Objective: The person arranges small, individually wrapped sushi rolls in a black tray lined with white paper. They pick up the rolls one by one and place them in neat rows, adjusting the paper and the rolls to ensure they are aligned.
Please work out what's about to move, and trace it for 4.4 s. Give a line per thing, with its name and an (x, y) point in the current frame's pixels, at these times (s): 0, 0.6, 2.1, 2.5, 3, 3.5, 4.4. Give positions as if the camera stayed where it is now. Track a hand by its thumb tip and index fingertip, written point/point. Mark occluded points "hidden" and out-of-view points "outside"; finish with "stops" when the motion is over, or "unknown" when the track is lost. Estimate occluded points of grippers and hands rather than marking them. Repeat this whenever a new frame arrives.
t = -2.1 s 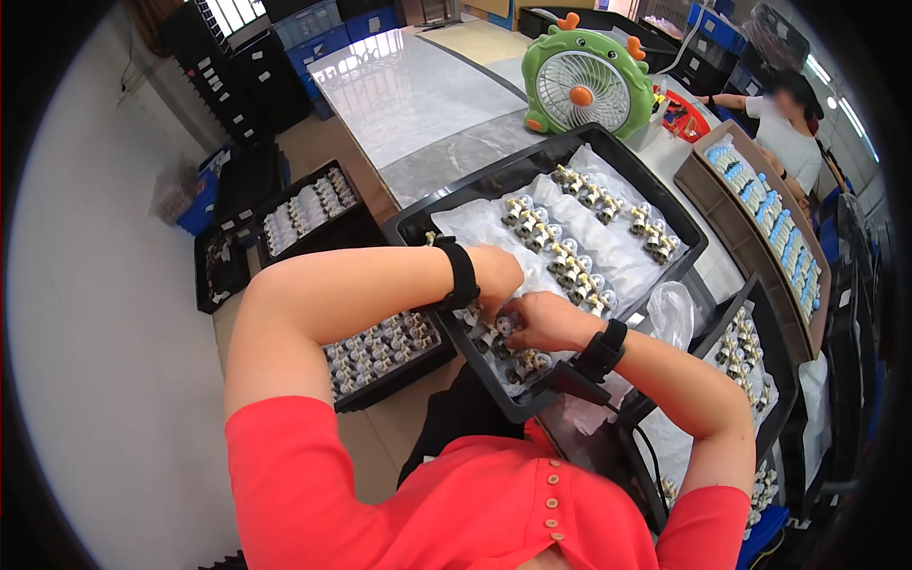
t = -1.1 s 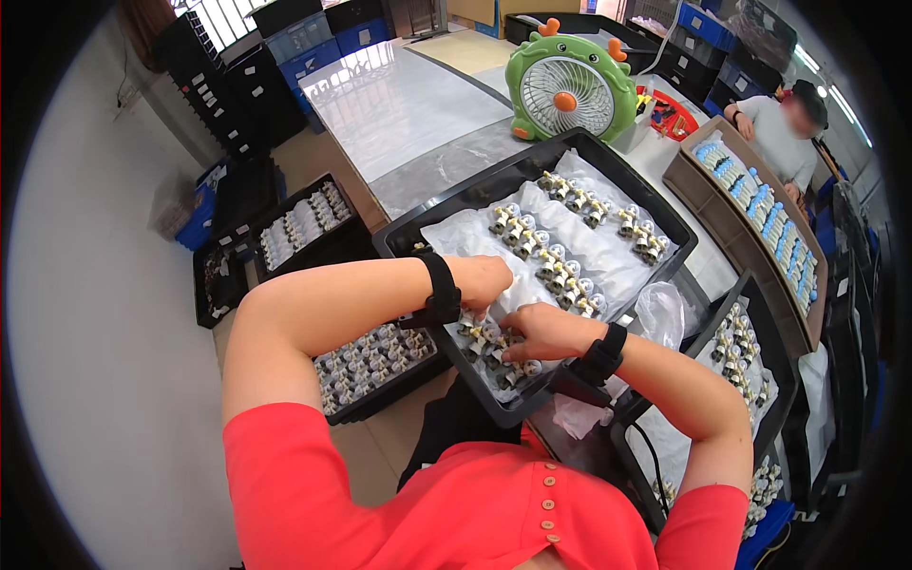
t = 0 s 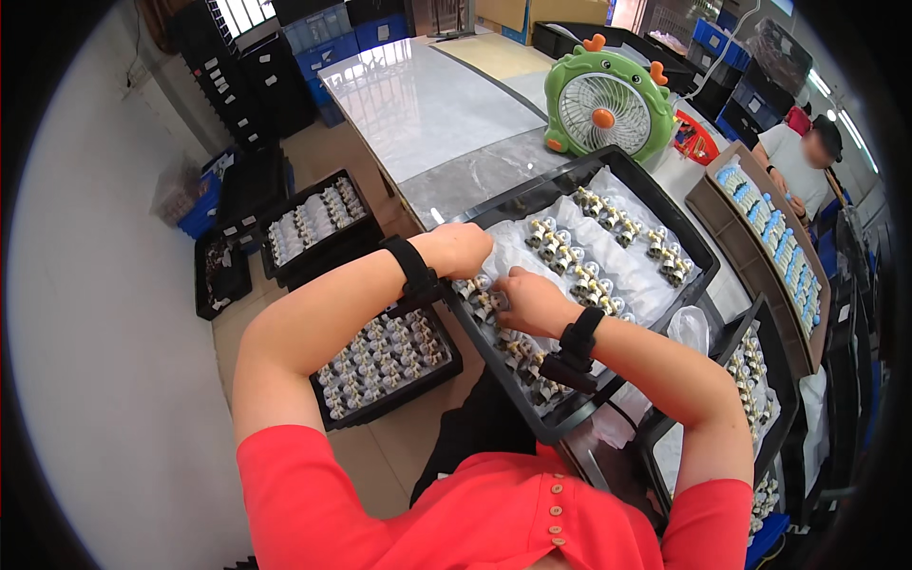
small white and gold figurine: (490, 305) (510, 287) (494, 306) stops
left hand: (463, 270)/(467, 267) (473, 293)/(466, 281) (487, 284)/(483, 277) (466, 269)/(468, 258) (461, 269)/(477, 247) (458, 270)/(474, 253) (478, 248)/(479, 247)
right hand: (505, 313)/(501, 296) (529, 291)/(531, 276) (517, 302)/(505, 293) (514, 301)/(504, 291) (511, 298)/(505, 288) (506, 299)/(501, 293) (505, 299)/(500, 295)

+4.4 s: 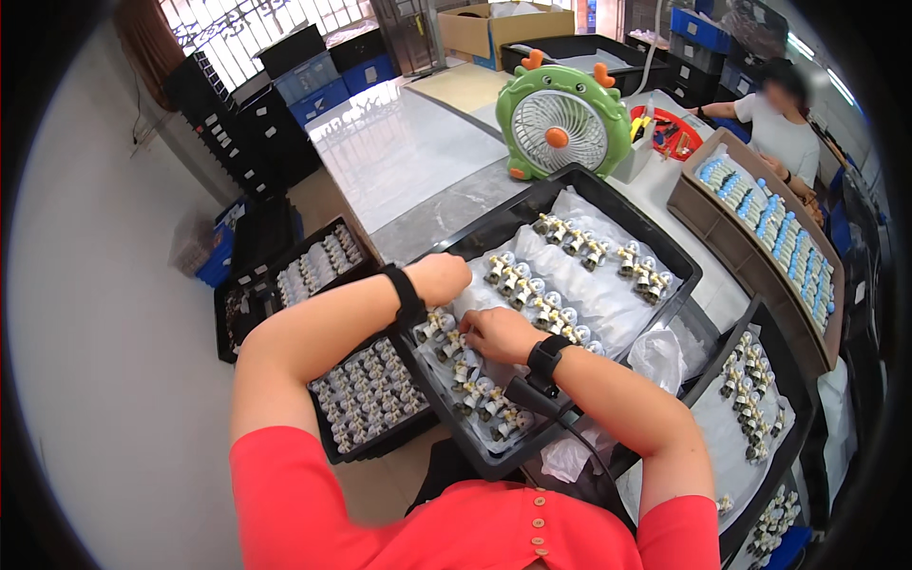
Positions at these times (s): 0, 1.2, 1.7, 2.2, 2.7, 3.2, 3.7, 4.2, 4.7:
white paper liner sheet: (550, 274) (561, 280) (561, 281) (578, 291) stops
small white and gold figurine: (628, 258) (628, 258) (628, 258) (628, 258) (628, 258) (628, 258) (627, 264) (628, 268) (618, 274)
small white and gold figurine: (644, 274) (644, 274) (644, 274) (644, 274) (644, 274) (644, 274) (644, 274) (643, 286) (631, 292)
left hand: (443, 288)/(446, 287) (450, 287)/(451, 283) (442, 288)/(449, 279) (480, 288)/(481, 267) (542, 278)/(541, 255) (565, 274)/(570, 252) (595, 269)/(601, 239) (597, 273)/(609, 247) (597, 267)/(605, 250)
right hand: (471, 336)/(468, 332) (612, 429)/(605, 394) (643, 506)/(644, 468) (659, 521)/(670, 483) (676, 510)/(681, 473) (666, 286)/(663, 269) (631, 287)/(631, 248) (635, 289)/(627, 255) (630, 293)/(610, 260)

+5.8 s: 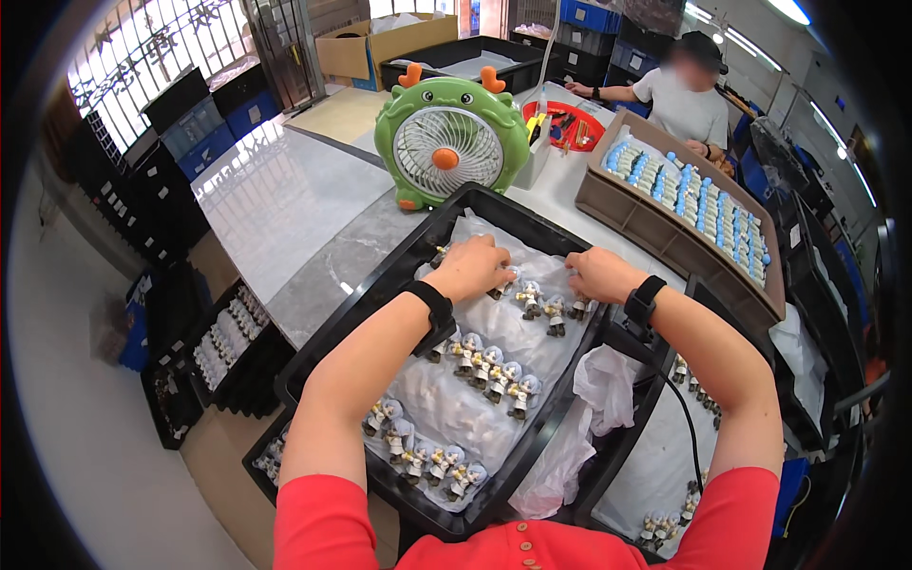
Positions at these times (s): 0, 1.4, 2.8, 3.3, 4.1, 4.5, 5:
white paper liner sheet: (499, 328) (499, 328) (487, 336) (475, 326) (476, 328) (471, 319) (484, 335)
small white and gold figurine: (580, 304) (579, 306) (561, 305) stops
left hand: (504, 279)/(505, 260) (473, 276)/(484, 257) (483, 340)/(494, 309) (456, 374)/(475, 337) (440, 316)/(452, 311) (420, 317)/(437, 318) (489, 316)/(493, 298)
right hand: (577, 283)/(574, 271) (575, 303)/(565, 281) (537, 343)/(521, 324) (521, 371)/(505, 353) (531, 368)/(520, 357) (512, 366)/(494, 356) (541, 331)/(534, 319)

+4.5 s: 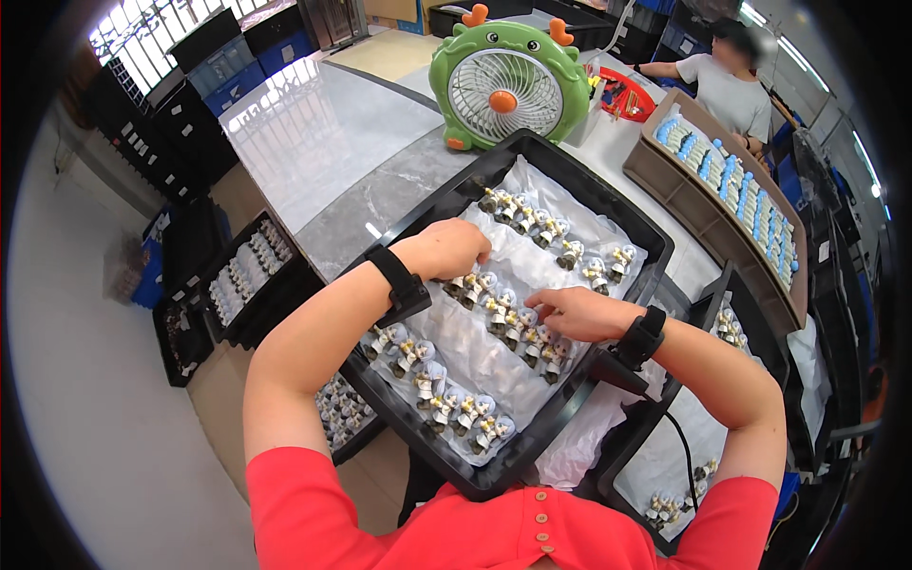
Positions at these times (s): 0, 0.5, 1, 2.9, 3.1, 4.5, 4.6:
white paper liner sheet: (519, 265) (528, 285) (528, 286) (522, 280) (523, 279) (508, 258) (508, 259)
small white and gold figurine: (594, 272) (594, 272) (594, 272) (594, 272) (594, 272) (621, 292) (621, 295)
left hand: (461, 260)/(478, 262) (531, 267)/(537, 249) (529, 268)/(537, 253) (520, 200)/(534, 195) (521, 199)/(528, 198) (598, 292)/(586, 269) (598, 293)/(587, 270)
right hand: (551, 320)/(532, 308) (582, 289)/(575, 276) (580, 295)/(566, 273) (627, 250)/(618, 241) (630, 259)/(621, 254) stops

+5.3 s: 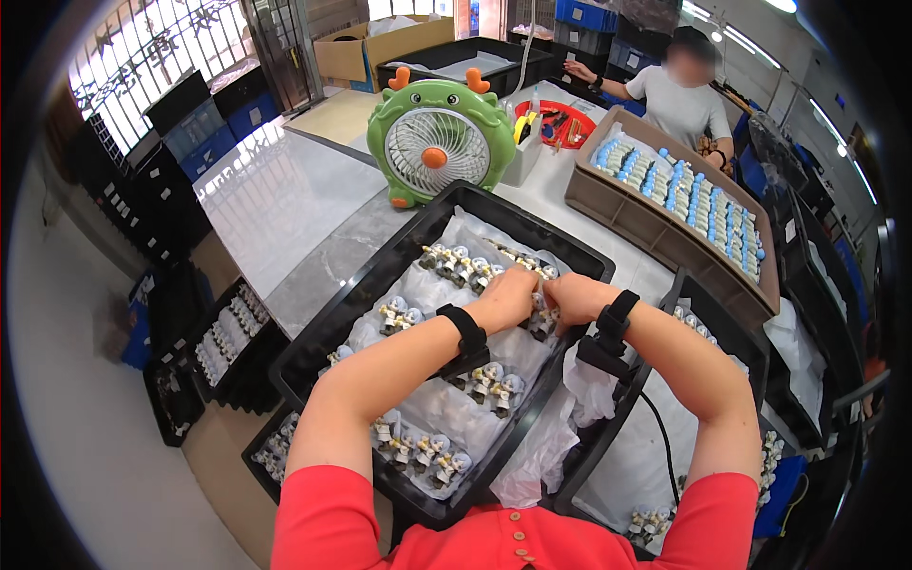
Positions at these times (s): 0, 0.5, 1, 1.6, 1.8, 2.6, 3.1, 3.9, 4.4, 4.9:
white paper liner sheet: (502, 349) (485, 328) (485, 330) (497, 350) (494, 351) (468, 318) (466, 315) (474, 317) stops
small white and gold figurine: (542, 323) (529, 300) stops
left hand: (522, 296)/(530, 285) (490, 247)/(489, 244) (497, 240)/(496, 237) (555, 336)/(561, 302) (553, 334)/(560, 305) (468, 241)/(468, 233) (464, 243)/(472, 230) (472, 216)/(469, 216) (470, 210)/(469, 210) (472, 235)/(476, 220)
right hand: (562, 318)/(553, 298) (577, 287)/(574, 283) (578, 279)/(575, 280) (575, 281)/(574, 276) (575, 277)/(573, 277) (577, 277)/(576, 278) (579, 278)/(576, 278) (580, 275)/(577, 273) (583, 272)/(579, 269) (578, 274)/(574, 274)

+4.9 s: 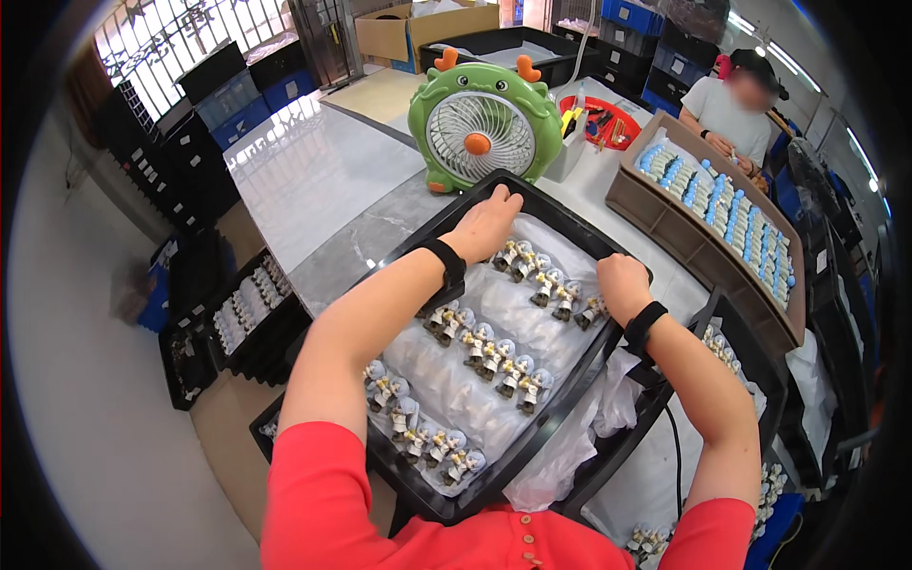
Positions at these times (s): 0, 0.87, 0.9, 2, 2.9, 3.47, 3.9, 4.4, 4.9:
white paper liner sheet: (504, 306) (522, 331) (518, 325) (515, 338) (513, 323) (517, 326) stops
left hand: (510, 227)/(515, 212) (501, 335)/(513, 320) (502, 318)/(513, 302) (549, 315)/(569, 280) (543, 261)/(553, 254) (564, 267)/(573, 261) (572, 266)/(587, 259) (567, 265)/(587, 257) (563, 270)/(583, 262)

